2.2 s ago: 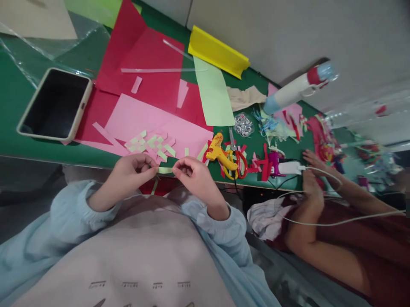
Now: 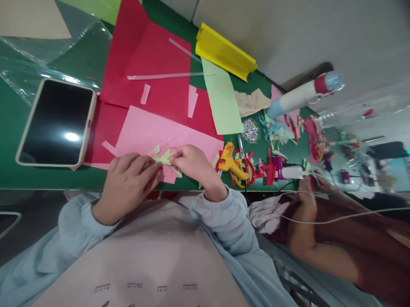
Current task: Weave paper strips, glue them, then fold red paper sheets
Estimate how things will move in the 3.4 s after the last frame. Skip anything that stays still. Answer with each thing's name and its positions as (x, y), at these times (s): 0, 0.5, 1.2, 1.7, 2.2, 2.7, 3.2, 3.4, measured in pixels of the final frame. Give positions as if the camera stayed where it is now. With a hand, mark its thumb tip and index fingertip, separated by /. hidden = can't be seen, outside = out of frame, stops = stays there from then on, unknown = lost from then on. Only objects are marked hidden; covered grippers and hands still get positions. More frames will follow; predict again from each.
left hand: (156, 174)/(161, 166) (158, 176)/(163, 167) (159, 175)/(165, 165) (159, 176)/(166, 165) (157, 176)/(167, 163) (152, 166)/(147, 154) (157, 159)/(149, 157) (162, 159)/(152, 152)

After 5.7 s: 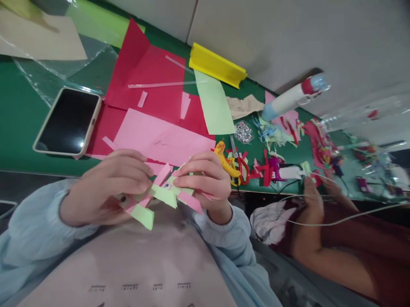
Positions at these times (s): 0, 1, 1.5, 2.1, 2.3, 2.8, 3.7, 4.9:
pink and green woven paper fish: (138, 205) (144, 161) (145, 158) (142, 159) (142, 158) (144, 158) stops
pink and green woven paper fish: (174, 188) (173, 163) stops
left hand: (150, 196)/(143, 198) (157, 170)/(156, 165) (161, 164)/(158, 167) (161, 163)/(156, 167) (160, 164)/(155, 165) (163, 166)/(157, 168) (162, 165)/(158, 167) (155, 160)/(159, 168)
right hand: (178, 189)/(170, 184) (165, 168)/(175, 164) (163, 164)/(171, 163) (161, 166)/(169, 162) (160, 165)/(168, 162) (160, 164)/(170, 165) (159, 165)/(167, 166) (163, 163)/(170, 165)

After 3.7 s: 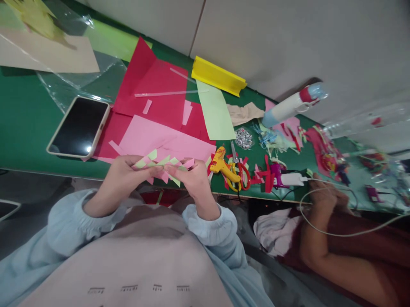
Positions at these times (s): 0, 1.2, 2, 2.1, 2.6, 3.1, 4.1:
pink and green woven paper fish: (147, 162) (149, 160) (147, 159) (146, 159) (145, 160) (146, 160) (156, 168)
pink and green woven paper fish: (172, 165) (173, 164) (172, 164) (170, 164) (171, 165) (171, 165) (175, 191)
left hand: (163, 168)/(160, 170) (157, 162)/(161, 171) (165, 166)/(160, 168) (164, 165)/(159, 167) (162, 166)/(159, 169) (161, 167)/(158, 170) (158, 169)/(155, 182)
right hand: (161, 167)/(168, 169) (164, 166)/(171, 168) (165, 165)/(172, 169) (170, 159)/(174, 169) (163, 170)/(170, 167) (165, 169)/(167, 166) (176, 191)/(169, 193)

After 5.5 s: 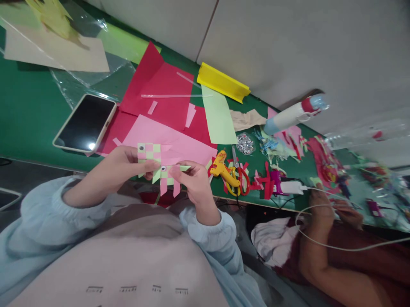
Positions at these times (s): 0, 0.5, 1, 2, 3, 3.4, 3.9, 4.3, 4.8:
pink and green woven paper fish: (170, 177) (166, 176) (162, 178) (161, 166) (166, 167) (165, 156) stops
right hand: (168, 169)/(169, 171) (162, 168)/(169, 171) (159, 167)/(165, 168) (167, 155)/(167, 155) (169, 149)/(172, 147) (159, 142)/(161, 145) (172, 156)/(169, 156) (166, 162)/(165, 155) (166, 162)/(167, 151)

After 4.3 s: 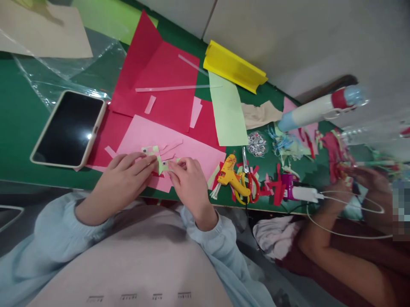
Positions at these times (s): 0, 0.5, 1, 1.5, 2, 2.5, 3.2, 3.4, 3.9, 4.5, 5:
left hand: (149, 175)/(160, 165) (151, 176)/(163, 167) (148, 177)/(163, 168) (146, 176)/(160, 171) (147, 177)/(160, 171) (148, 178)/(161, 174) (150, 177)/(162, 170) (151, 176)/(163, 170) (154, 177)/(164, 172) (153, 177)/(163, 171) (147, 177)/(164, 166)
right hand: (168, 171)/(167, 163) (168, 172)/(169, 157) (168, 172)/(168, 158) (168, 172)/(171, 159) (166, 172)/(171, 155) (167, 170)/(172, 155) (165, 172)/(170, 155) (165, 172)/(170, 155) (166, 172)/(168, 155) stops

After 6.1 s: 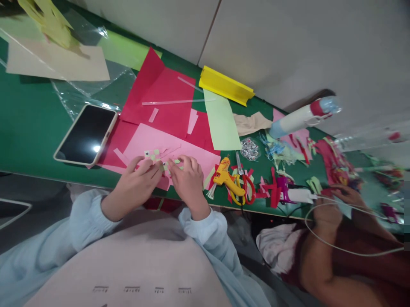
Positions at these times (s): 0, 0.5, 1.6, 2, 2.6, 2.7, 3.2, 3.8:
left hand: (153, 176)/(165, 169) (154, 183)/(162, 181) (150, 178)/(163, 172) (135, 174)/(142, 182) (148, 180)/(159, 180) (151, 181)/(164, 180) stops
right hand: (171, 169)/(167, 160) (171, 170)/(167, 160) (180, 167)/(175, 160) (193, 172)/(193, 176) (170, 174)/(172, 163) (169, 174)/(171, 165) (172, 175)/(171, 171) (172, 174)/(172, 165)

